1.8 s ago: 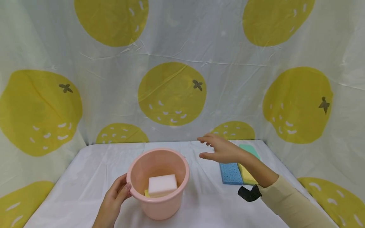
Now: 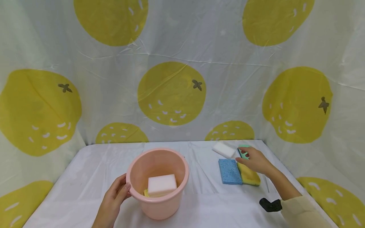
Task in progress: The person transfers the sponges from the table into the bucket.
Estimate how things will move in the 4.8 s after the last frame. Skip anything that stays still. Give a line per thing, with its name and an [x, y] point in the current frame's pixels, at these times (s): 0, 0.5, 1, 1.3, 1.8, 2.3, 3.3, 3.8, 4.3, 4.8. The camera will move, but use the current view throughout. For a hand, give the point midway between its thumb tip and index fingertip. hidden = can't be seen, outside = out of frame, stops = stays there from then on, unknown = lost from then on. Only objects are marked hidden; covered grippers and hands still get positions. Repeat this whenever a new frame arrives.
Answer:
yellow sponge: [249, 174] [249, 174] [248, 172] [248, 173] [248, 173] [251, 170] [239, 160] [232, 158] [225, 155] [216, 149]
right hand: [242, 155] [248, 161] [252, 170] [253, 171] [253, 170] [257, 165] [244, 156] [237, 155] [228, 151] [218, 145]

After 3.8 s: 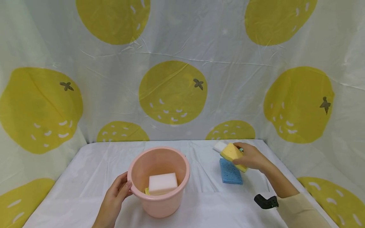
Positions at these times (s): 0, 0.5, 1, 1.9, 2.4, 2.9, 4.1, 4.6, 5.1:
yellow sponge: [234, 157] [226, 154] [216, 148] [191, 147] [174, 151] [166, 154] [165, 179] stops
right hand: [237, 154] [229, 150] [219, 145] [191, 144] [174, 150] [165, 152] [180, 146] [197, 143] [214, 145]

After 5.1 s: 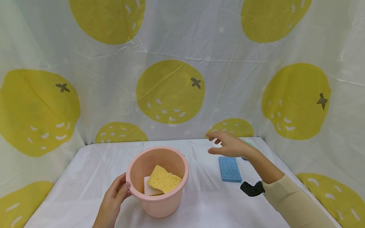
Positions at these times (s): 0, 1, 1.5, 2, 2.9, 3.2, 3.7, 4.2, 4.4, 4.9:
blue sponge: [230, 169] [230, 169] [230, 169] [229, 169] [228, 170] [228, 170] [227, 167] [225, 154] [220, 150] [208, 142]
right hand: [211, 143] [227, 152] [229, 161] [234, 165] [236, 169] [234, 170] [235, 166] [230, 153] [224, 148] [212, 141]

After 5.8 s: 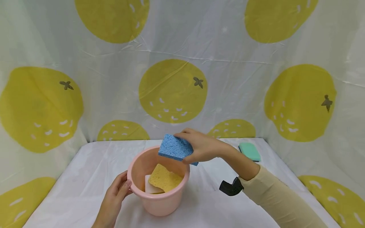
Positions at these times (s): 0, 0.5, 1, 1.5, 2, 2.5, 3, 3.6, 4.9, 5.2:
blue sponge: [178, 149] [159, 160] [156, 167] [158, 182] stops
right hand: [181, 148] [163, 159] [156, 167] [160, 164] [168, 160] [183, 153] [199, 147] [215, 143] [241, 139] [246, 140]

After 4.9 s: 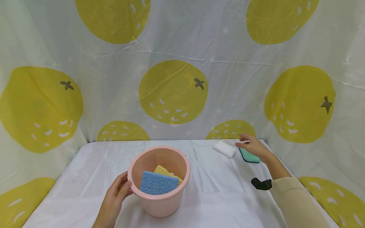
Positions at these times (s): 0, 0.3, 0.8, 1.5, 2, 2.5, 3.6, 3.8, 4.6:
green sponge with dark scouring pad: [249, 154] [249, 154] [249, 154] [249, 152] [248, 152] [249, 150] [245, 141] [243, 139] [236, 136]
right hand: [241, 140] [246, 141] [251, 145] [255, 154] [255, 155] [256, 153] [252, 141] [250, 140] [242, 135]

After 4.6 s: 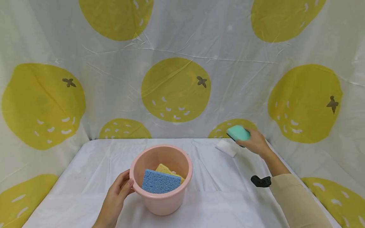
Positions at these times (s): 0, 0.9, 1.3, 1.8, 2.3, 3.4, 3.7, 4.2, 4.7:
green sponge with dark scouring pad: [240, 136] [228, 132] [222, 131] [215, 132] [207, 134] [186, 142] [180, 145] [172, 149] [168, 159]
right hand: [245, 135] [234, 132] [228, 131] [220, 132] [212, 134] [190, 143] [183, 146] [176, 150] [171, 150]

